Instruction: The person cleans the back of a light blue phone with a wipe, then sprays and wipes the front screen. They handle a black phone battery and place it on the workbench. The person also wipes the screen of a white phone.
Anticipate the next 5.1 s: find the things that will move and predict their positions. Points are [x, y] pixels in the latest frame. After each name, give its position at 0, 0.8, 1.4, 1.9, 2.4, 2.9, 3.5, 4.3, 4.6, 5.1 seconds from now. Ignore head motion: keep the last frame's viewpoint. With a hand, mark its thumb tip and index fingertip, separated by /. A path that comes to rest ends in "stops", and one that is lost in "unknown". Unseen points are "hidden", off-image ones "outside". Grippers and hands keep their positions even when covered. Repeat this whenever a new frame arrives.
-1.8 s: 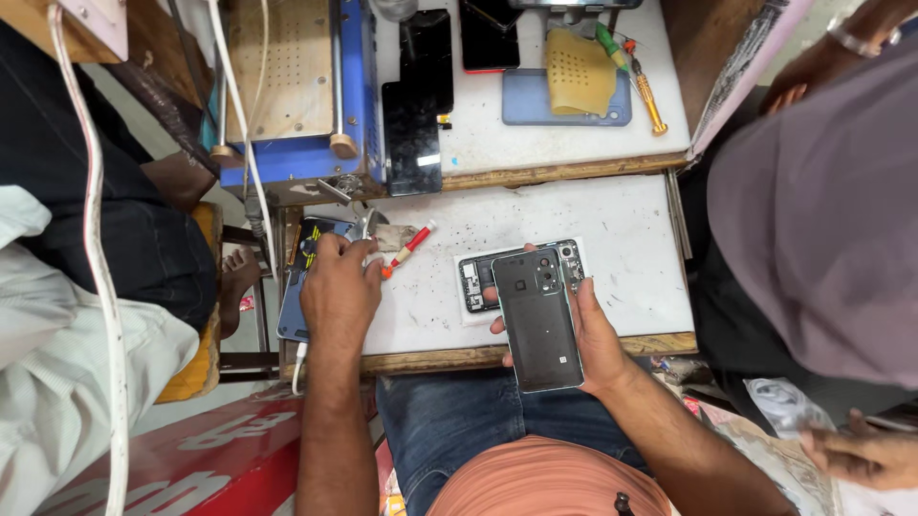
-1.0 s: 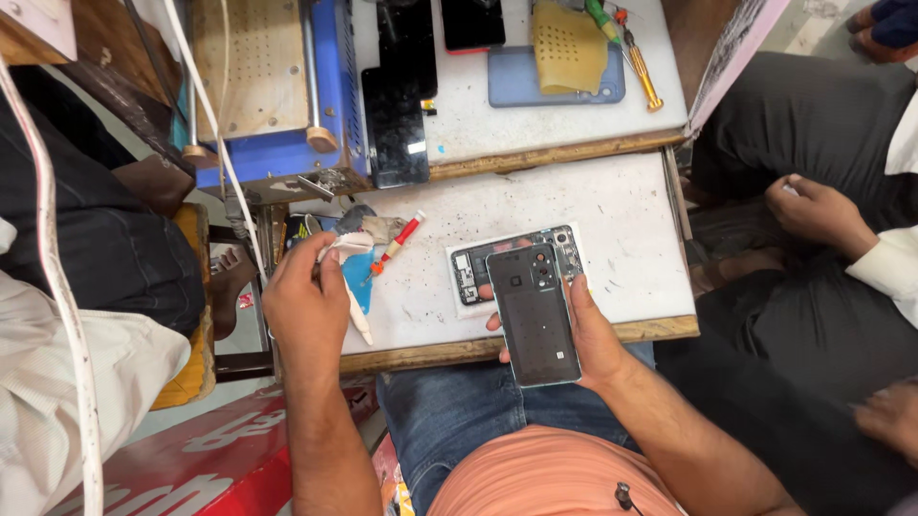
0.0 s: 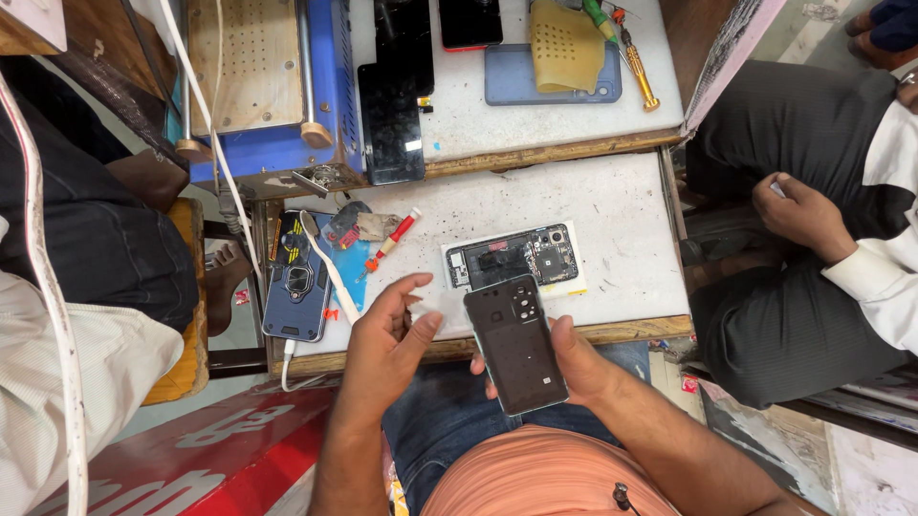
light blue phone back cover with black inner side: [516, 345] [517, 341] [521, 339] [514, 310] [517, 312] [534, 352] [523, 301] [558, 325] [549, 333] [648, 293]
small white wipe: [382, 314] [397, 346] [503, 311] [503, 321] [484, 323] [493, 329] [519, 326] [460, 371] [525, 323] [477, 339]
left hand: [438, 318]/[432, 285] [430, 331]/[417, 336] [508, 308]/[505, 296] [505, 318]/[501, 300] [498, 323]/[496, 308] [495, 328]/[499, 312] [516, 319]/[522, 301] [467, 367]/[462, 366] [526, 326]/[524, 313] [484, 340]/[474, 337]
right hand: [571, 319]/[480, 328] [561, 301]/[489, 277] [543, 323]/[501, 278] [524, 338]/[506, 272] [508, 353]/[505, 279] [565, 317]/[505, 285] [539, 337]/[525, 270] [562, 327]/[553, 250] [593, 296]/[535, 261] [729, 271]/[675, 210]

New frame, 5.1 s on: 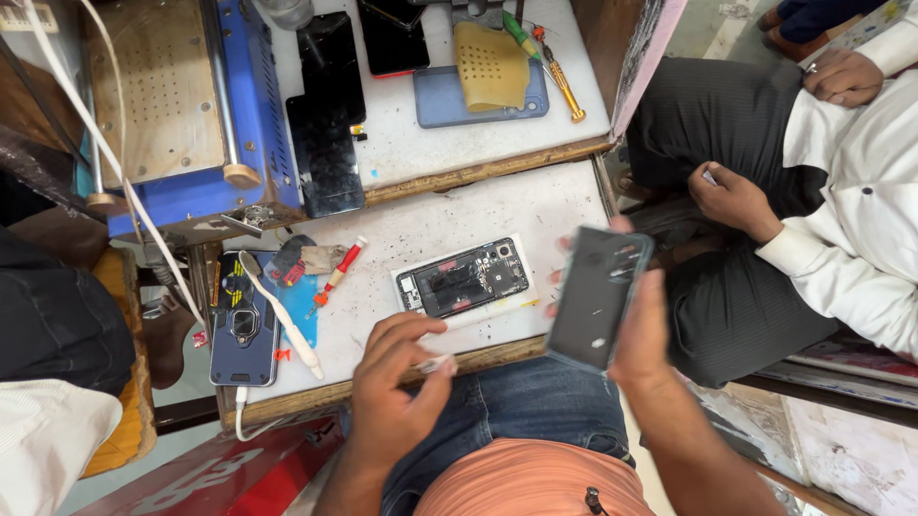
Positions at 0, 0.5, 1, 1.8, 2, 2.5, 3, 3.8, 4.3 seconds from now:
light blue phone back cover with black inner side: [597, 298] [598, 295] [496, 368] [490, 361] [485, 364] [497, 355] [493, 358] [496, 346] [523, 342]
small white wipe: [433, 364] [374, 352] [404, 332] [407, 338] [401, 341] [419, 340] [403, 354] [454, 339] [470, 333]
left hand: [441, 365]/[429, 363] [394, 354]/[393, 359] [398, 332]/[406, 328] [387, 343]/[377, 334] [405, 355]/[393, 329] [391, 336]/[391, 329] [413, 350]/[413, 342] [455, 337]/[456, 322] [457, 330]/[456, 316]
right hand: [665, 271]/[613, 215] [626, 253]/[586, 225] [538, 347]/[444, 313] [532, 335]/[453, 342] [527, 336]/[448, 345] [544, 332]/[447, 306] [533, 342]/[457, 344] [515, 299]/[471, 271] [577, 316]/[522, 264]

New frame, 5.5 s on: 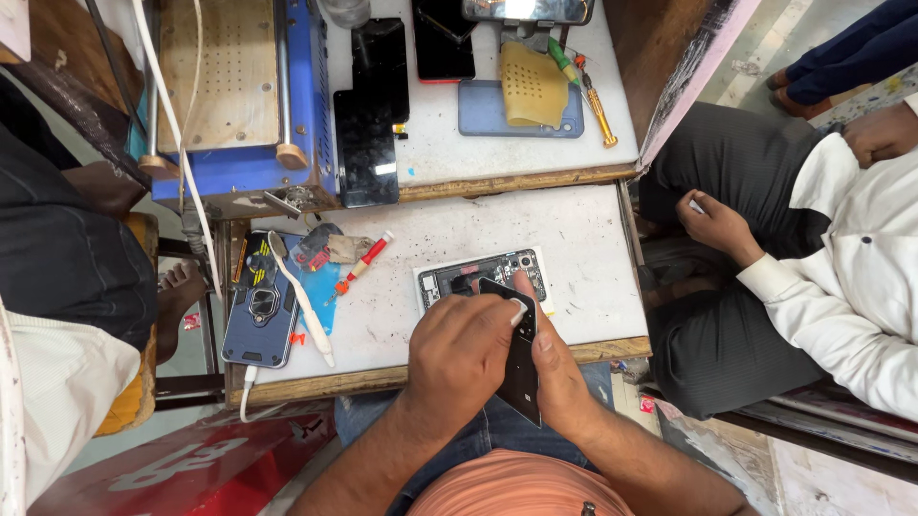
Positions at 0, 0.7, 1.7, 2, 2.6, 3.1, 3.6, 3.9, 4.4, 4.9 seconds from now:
light blue phone back cover with black inner side: [518, 353] [516, 315] [526, 357] [523, 353] [526, 354] [520, 319] [527, 364] [533, 353] [525, 343] [529, 360]
small white wipe: [516, 308] [513, 318] [519, 327] [505, 334] [524, 323] [523, 315] [522, 307] [502, 312] stops
left hand: [510, 319]/[514, 307] [507, 328]/[504, 313] [507, 338]/[517, 319] [507, 331]/[510, 320] [521, 338]/[524, 319] [519, 335]/[520, 321] [510, 323]/[520, 307] [505, 321]/[502, 309] [510, 317]/[512, 298] [524, 344]/[519, 319]
right hand: [545, 336]/[517, 282] [529, 348]/[514, 282] [542, 328]/[502, 284] [548, 334]/[512, 285] [549, 325]/[508, 285] [542, 341]/[520, 282] [555, 323]/[506, 295] [574, 310]/[512, 281] [536, 337]/[523, 278] [539, 350]/[517, 292]

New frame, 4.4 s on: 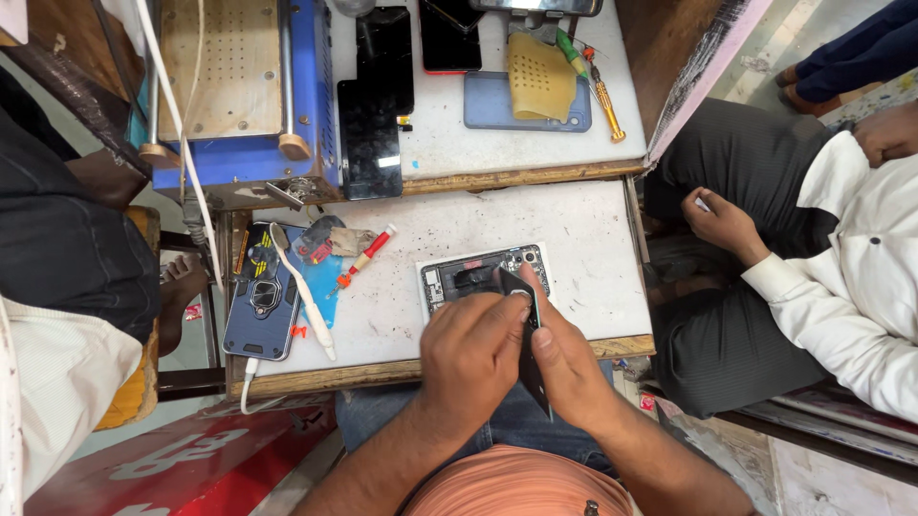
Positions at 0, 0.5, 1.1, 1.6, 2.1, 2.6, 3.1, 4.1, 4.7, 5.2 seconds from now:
light blue phone back cover with black inner side: [528, 338] [532, 356] [550, 340] [541, 318] [573, 308] [569, 327] [545, 345] [555, 334] [460, 337] [454, 288]
small white wipe: [508, 307] [511, 307] [453, 327] [488, 322] [386, 309] [303, 297] [542, 299] [375, 104] stops
left hand: [513, 313]/[516, 294] [527, 340]/[523, 315] [446, 332]/[449, 314] [485, 330]/[487, 319] [460, 378]/[471, 370] [326, 283]/[321, 271] [530, 320]/[541, 304] [493, 337]/[503, 330] [419, 387]/[462, 333] [448, 339]/[436, 298]
right hand: [540, 333]/[527, 273] [543, 346]/[521, 287] [601, 292]/[537, 253] [591, 271]/[526, 241] [626, 266]/[567, 231] [637, 289]/[556, 253] [591, 312]/[533, 282] [550, 333]/[527, 306] [557, 337]/[547, 334] [623, 369]/[614, 368]

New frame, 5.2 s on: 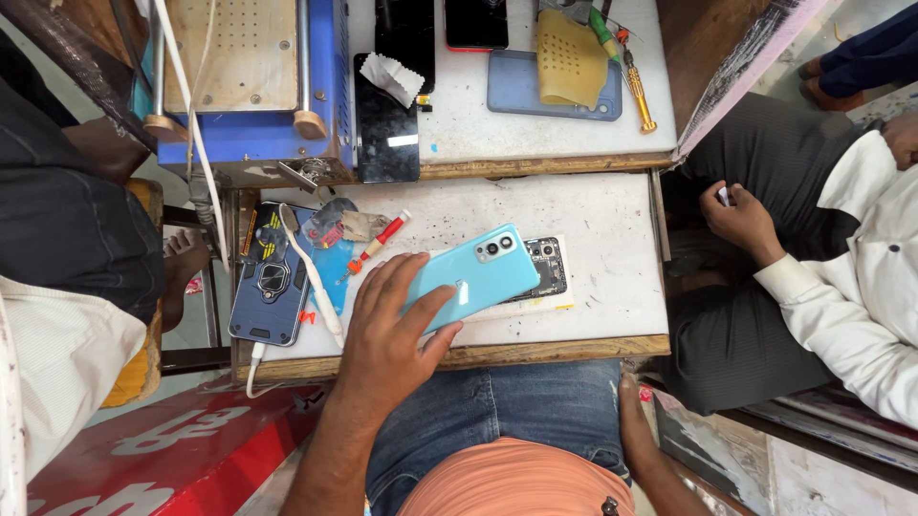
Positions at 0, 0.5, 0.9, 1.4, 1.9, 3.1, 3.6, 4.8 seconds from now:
light blue phone back cover with black inner side: [468, 278] [492, 285] [527, 300] [518, 300] [524, 308] [540, 322] [547, 342] [511, 342]
left hand: [458, 330]/[449, 289] [478, 336]/[474, 296] [509, 349]/[514, 308] [507, 348]/[515, 311] [513, 345]/[530, 321] [519, 372]/[523, 335] [516, 383]/[530, 348] [483, 392]/[486, 353]
right hand: [629, 364]/[618, 361] [651, 307]/[643, 298] [593, 313]/[605, 289] [582, 297]/[588, 282] [594, 289]/[598, 278] [683, 330]/[675, 320] [677, 362]/[676, 348] [598, 443]/[580, 395]

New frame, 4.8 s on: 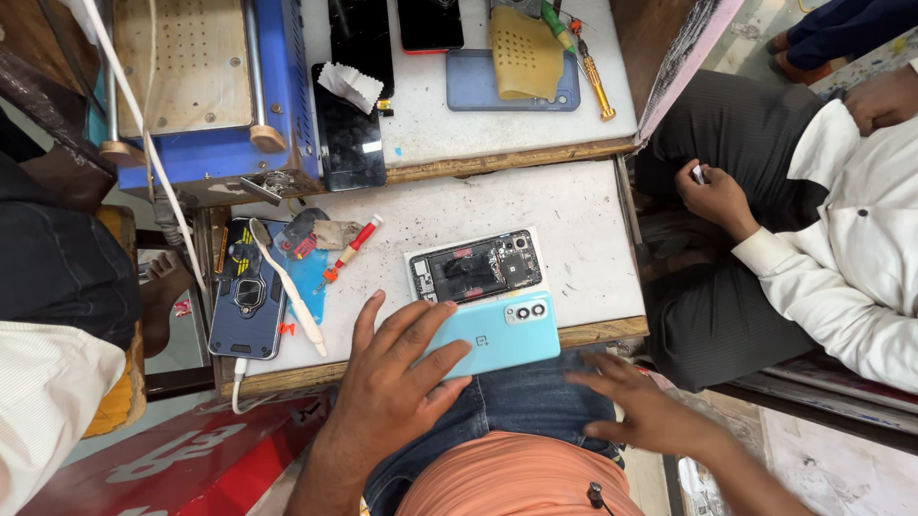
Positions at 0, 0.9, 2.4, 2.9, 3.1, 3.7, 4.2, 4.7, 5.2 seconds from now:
light blue phone back cover with black inner side: [489, 337] [495, 311] [508, 304] [501, 301] [496, 298] [485, 290] [498, 292] [442, 277] [397, 265]
left hand: [466, 389]/[465, 349] [486, 363]/[469, 327] [491, 352]/[473, 309] [498, 347]/[476, 304] [492, 347]/[463, 304] [480, 340]/[448, 295] [488, 339]/[461, 296] [448, 329]/[402, 274] [351, 298]/[415, 263]
right hand: [590, 430]/[569, 384] [613, 298]/[636, 246] [500, 457]/[475, 388] [535, 357]/[534, 282] [623, 273]/[651, 218] [595, 360]/[604, 341] [494, 420]/[479, 365] [689, 172]/[673, 161] [696, 130]/[680, 132]

